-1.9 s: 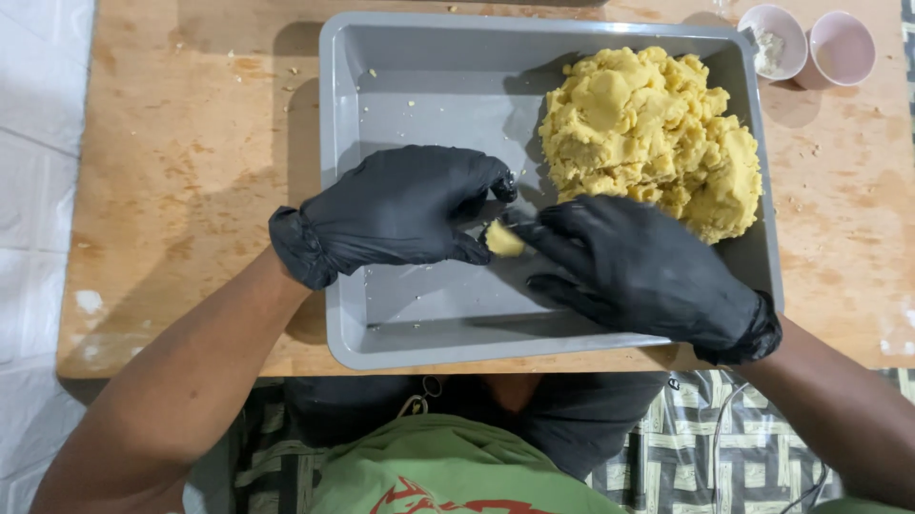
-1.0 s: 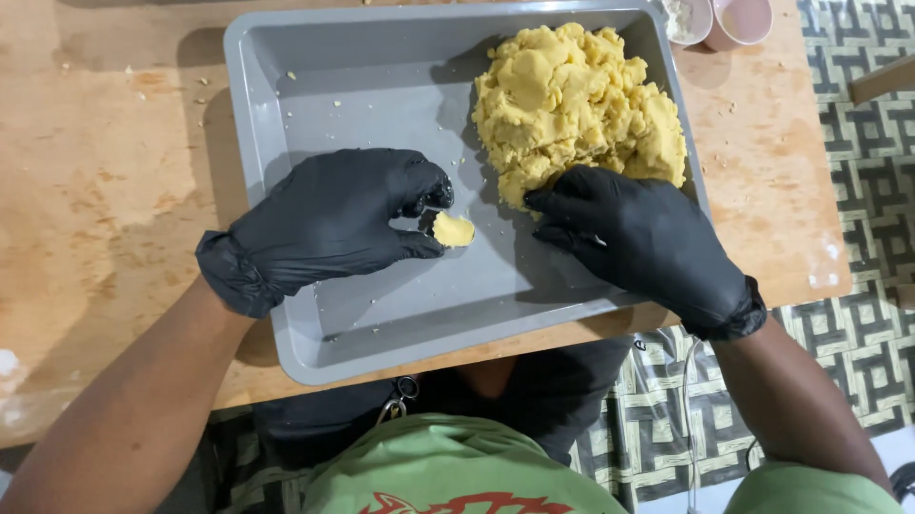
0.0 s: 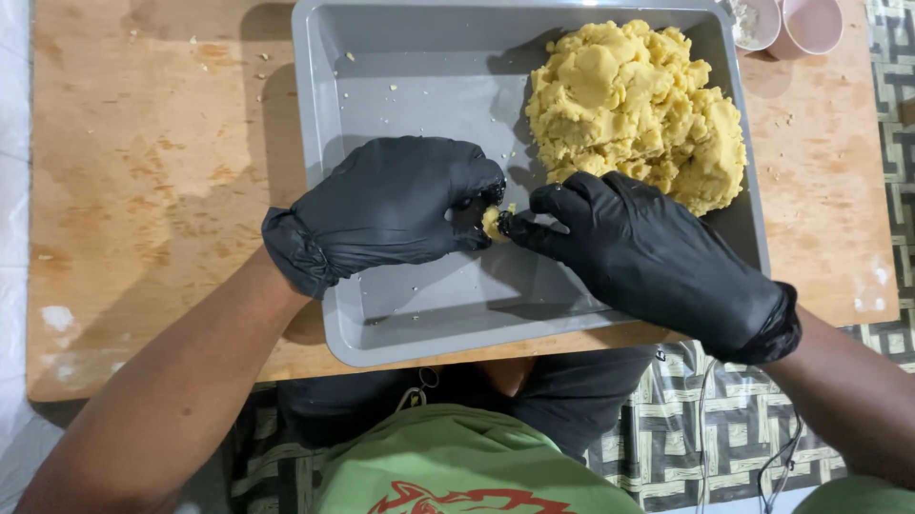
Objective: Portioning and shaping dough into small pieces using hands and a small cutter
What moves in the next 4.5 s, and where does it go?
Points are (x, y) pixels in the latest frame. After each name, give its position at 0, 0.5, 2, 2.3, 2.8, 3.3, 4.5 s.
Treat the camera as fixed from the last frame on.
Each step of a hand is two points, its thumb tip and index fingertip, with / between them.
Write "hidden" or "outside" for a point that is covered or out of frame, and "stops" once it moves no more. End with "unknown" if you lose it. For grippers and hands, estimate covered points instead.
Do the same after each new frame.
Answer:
left hand: (480, 222)/(481, 204) (497, 236)/(478, 213) (479, 227)/(486, 206) (499, 243)/(515, 184) (495, 238)/(490, 195) (493, 239)/(490, 193) (493, 229)/(481, 208)
right hand: (554, 238)/(499, 220) (545, 228)/(522, 192) (555, 237)/(515, 214) (538, 249)/(520, 207) (640, 199)/(616, 176) (618, 219)/(610, 197) (542, 223)/(523, 207)

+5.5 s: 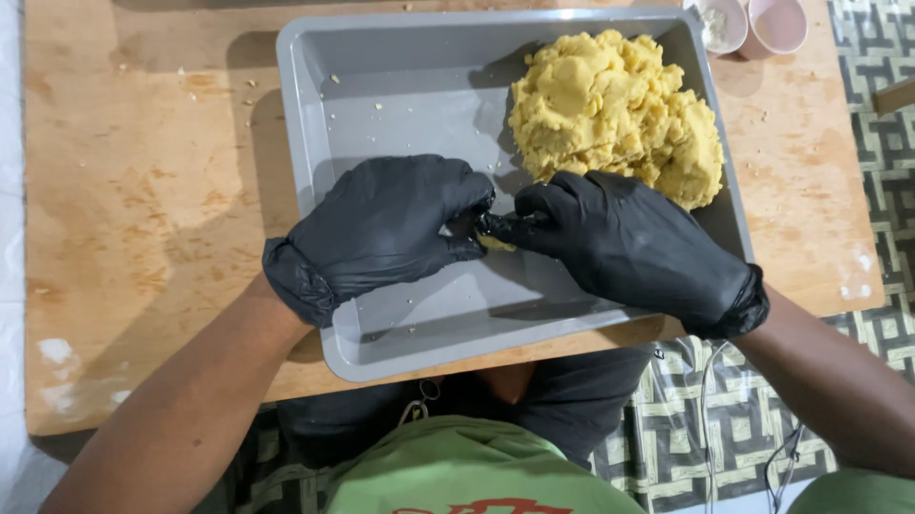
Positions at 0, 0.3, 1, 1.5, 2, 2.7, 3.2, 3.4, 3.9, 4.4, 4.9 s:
left hand: (479, 248)/(488, 199) (475, 244)/(482, 202) (481, 245)/(473, 207) (478, 239)/(462, 215) (484, 254)/(477, 208) (498, 318)/(487, 204) (499, 312)/(482, 210) (499, 312)/(482, 209) (495, 309)/(482, 206) (497, 303)/(459, 188) (485, 298)/(462, 200)
right hand: (552, 221)/(500, 217) (558, 222)/(501, 211) (568, 217)/(479, 213) (502, 253)/(532, 229) (523, 249)/(519, 231) (582, 233)/(573, 209) (587, 229)/(529, 216) (597, 226)/(522, 228) (598, 230)/(503, 243) (531, 285)/(473, 242) (524, 283)/(483, 214)

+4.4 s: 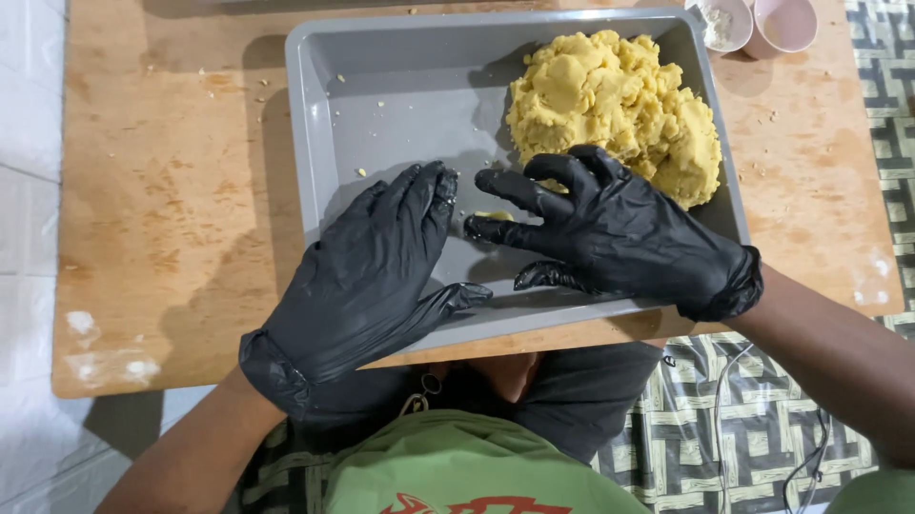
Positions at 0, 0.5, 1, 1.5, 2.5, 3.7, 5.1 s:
small metal cookie cutter: (489, 224) (489, 224) (489, 224) (489, 224) (496, 224) (507, 225) (507, 221)
left hand: (486, 291)/(449, 177) (474, 286)/(453, 190) (476, 283)/(459, 197) (470, 280)/(453, 190) (474, 255)/(487, 197) (494, 215)/(472, 203) (494, 239)/(494, 191)
right hand: (522, 276)/(464, 232) (515, 274)/(475, 204) (536, 265)/(497, 189) (514, 275)/(465, 217) (548, 229)/(489, 227) (516, 229)/(515, 195) (521, 215)/(521, 191)

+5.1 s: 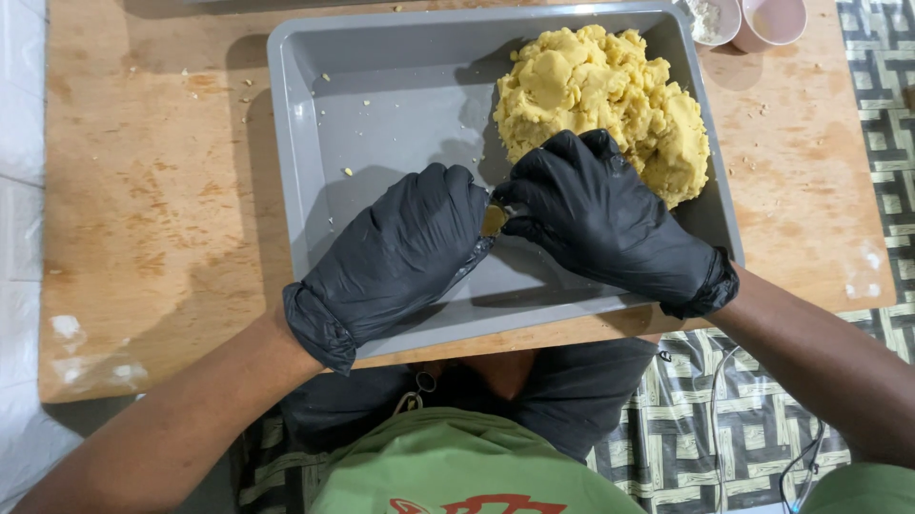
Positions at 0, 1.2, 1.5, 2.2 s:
small metal cookie cutter: (492, 218) (422, 149) (422, 153) (414, 158)
left hand: (479, 236)/(478, 189) (421, 151)/(379, 145) (420, 158)/(390, 142) (417, 160)/(380, 154)
right hand: (505, 213)/(505, 188) (563, 171)/(596, 172) (553, 159)/(567, 151) (488, 218)/(470, 201)

